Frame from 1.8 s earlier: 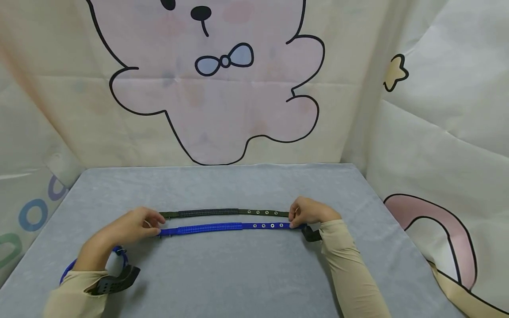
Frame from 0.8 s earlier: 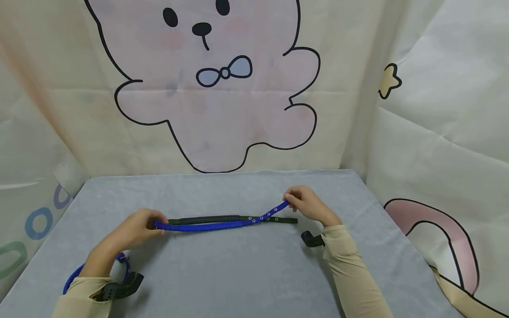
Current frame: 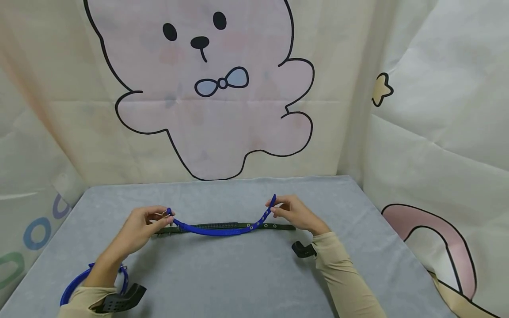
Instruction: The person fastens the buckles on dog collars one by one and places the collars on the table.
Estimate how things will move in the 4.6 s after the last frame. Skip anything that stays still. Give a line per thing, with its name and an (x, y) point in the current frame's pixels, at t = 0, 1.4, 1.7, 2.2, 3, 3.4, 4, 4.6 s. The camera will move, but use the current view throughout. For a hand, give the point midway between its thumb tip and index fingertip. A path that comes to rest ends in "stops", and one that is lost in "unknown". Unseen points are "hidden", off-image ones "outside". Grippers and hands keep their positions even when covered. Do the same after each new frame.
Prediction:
blue dog collar: (223, 232) (220, 249) (220, 250) (220, 250) (218, 254) (220, 254) (216, 256) (212, 261)
left hand: (176, 219) (207, 208) (215, 213) (225, 224) (228, 229) (232, 240) (231, 231) (230, 237)
right hand: (271, 210) (244, 219) (239, 225) (232, 230) (228, 226) (225, 233) (231, 225) (230, 227)

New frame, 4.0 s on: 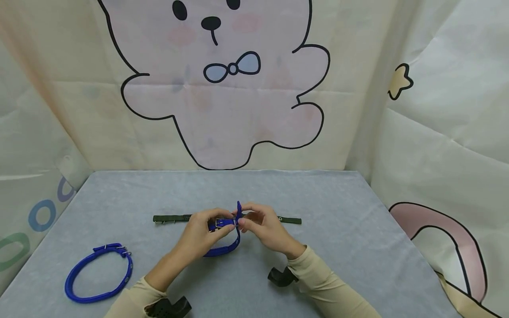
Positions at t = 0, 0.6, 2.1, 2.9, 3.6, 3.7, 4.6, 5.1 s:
blue dog collar: (221, 250) (218, 254) (212, 257) (212, 262) (215, 260) (215, 260) (213, 262) (215, 266)
left hand: (238, 224) (236, 230) (229, 220) (228, 216) (237, 228) (238, 226) (238, 229) (241, 234)

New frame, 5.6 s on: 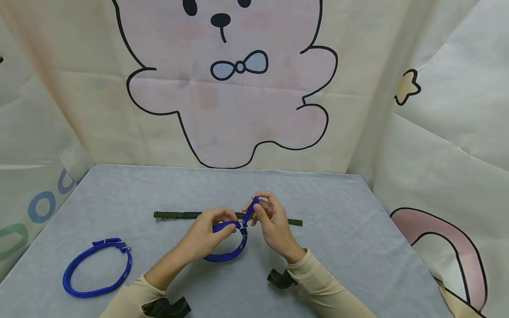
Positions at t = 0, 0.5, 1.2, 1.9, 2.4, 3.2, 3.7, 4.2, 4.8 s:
right hand: (256, 202) (260, 199) (261, 197) (264, 195) (265, 195) (249, 206) (244, 212) (249, 206) (245, 209)

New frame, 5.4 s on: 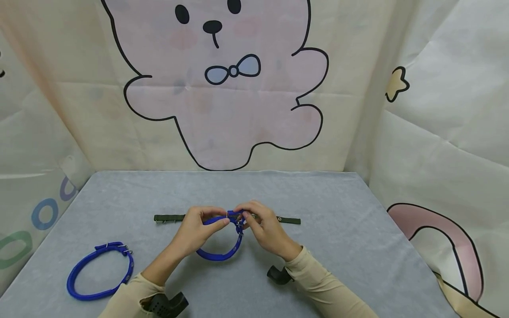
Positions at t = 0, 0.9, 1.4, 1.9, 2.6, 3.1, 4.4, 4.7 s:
blue dog collar: (216, 256) (217, 255) (217, 253) (217, 255) (219, 248) (226, 244) (223, 237) (209, 248)
left hand: (232, 221) (233, 221) (232, 219) (231, 216) (218, 203) (219, 206) (209, 206) (197, 215)
right hand: (240, 214) (238, 217) (236, 219) (233, 218) (238, 212) (245, 205) (243, 205) (230, 217)

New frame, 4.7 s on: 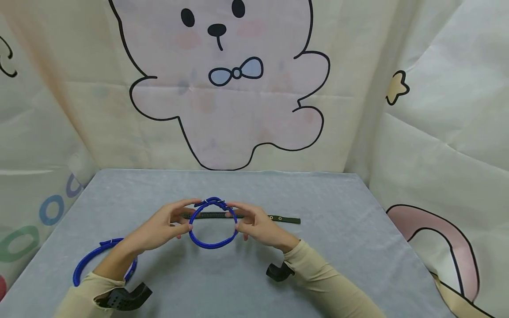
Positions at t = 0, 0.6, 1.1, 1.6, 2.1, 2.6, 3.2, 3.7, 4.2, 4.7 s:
blue dog collar: (212, 246) (191, 263) (177, 270) (164, 278) (154, 284) (151, 286) (166, 283) stops
left hand: (200, 213) (181, 229) (166, 236) (156, 245) (149, 252) (146, 254) (143, 243) (175, 222) (204, 213) (227, 207)
right hand: (232, 216) (212, 232) (198, 239) (186, 247) (178, 253) (176, 254) (183, 250) (214, 235) (231, 227) (245, 214)

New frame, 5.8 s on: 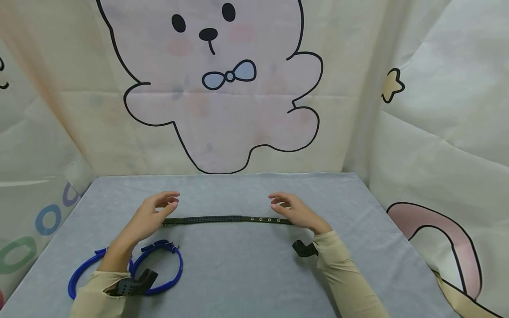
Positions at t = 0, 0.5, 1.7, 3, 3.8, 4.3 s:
dark green dog collar: (227, 219) (227, 219) (227, 215) (232, 227) (236, 250) (237, 250)
left hand: (181, 198) (169, 206) (171, 217) (180, 204) (210, 218) (216, 212)
right hand: (273, 203) (282, 212) (291, 201) (282, 197) (264, 222) (255, 226)

